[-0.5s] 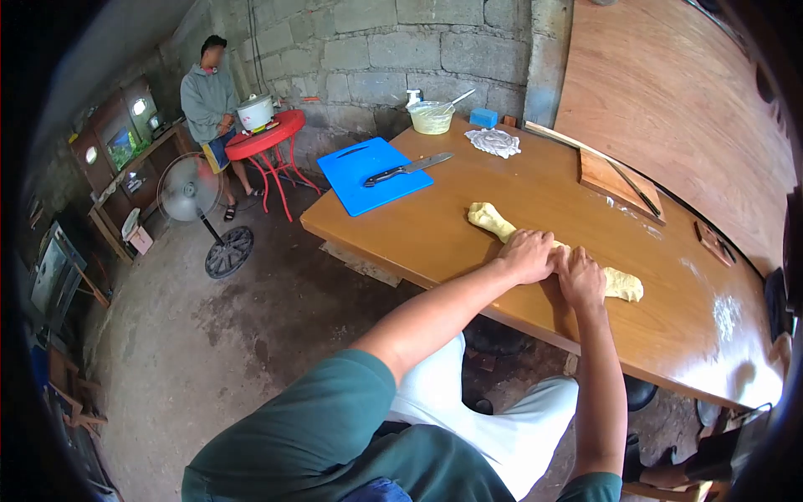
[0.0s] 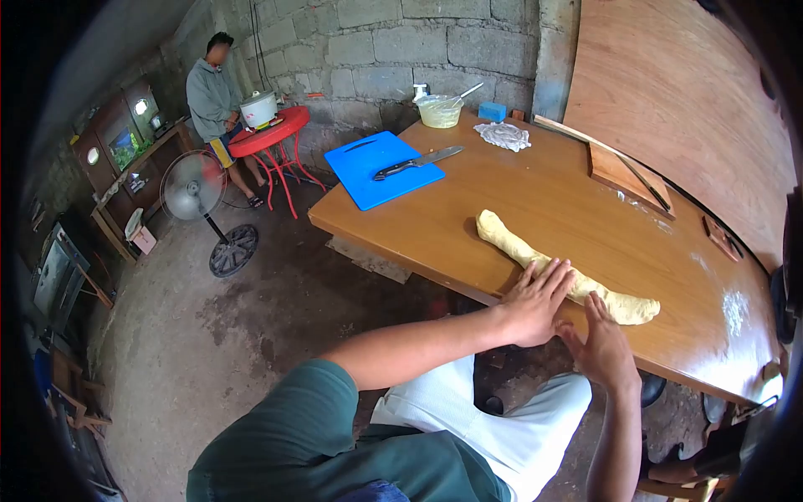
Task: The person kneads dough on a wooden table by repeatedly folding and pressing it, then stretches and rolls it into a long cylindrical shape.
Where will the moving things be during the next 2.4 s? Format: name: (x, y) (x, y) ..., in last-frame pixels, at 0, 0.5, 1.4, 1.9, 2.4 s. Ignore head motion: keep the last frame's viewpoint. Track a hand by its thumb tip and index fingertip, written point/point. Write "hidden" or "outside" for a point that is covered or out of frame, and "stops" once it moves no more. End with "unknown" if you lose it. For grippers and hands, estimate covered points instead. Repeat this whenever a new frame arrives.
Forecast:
long pale yellow dough roll: (567, 277) (570, 245) (574, 223) (577, 234) (570, 263)
left hand: (566, 322)/(570, 270) (585, 230)/(575, 205) (585, 185)/(583, 174) (581, 209)/(572, 201) (561, 272)/(563, 253)
right hand: (566, 324)/(588, 302) (583, 235)/(596, 227) (591, 180)/(598, 193) (592, 201)/(596, 214) (585, 276)/(595, 267)

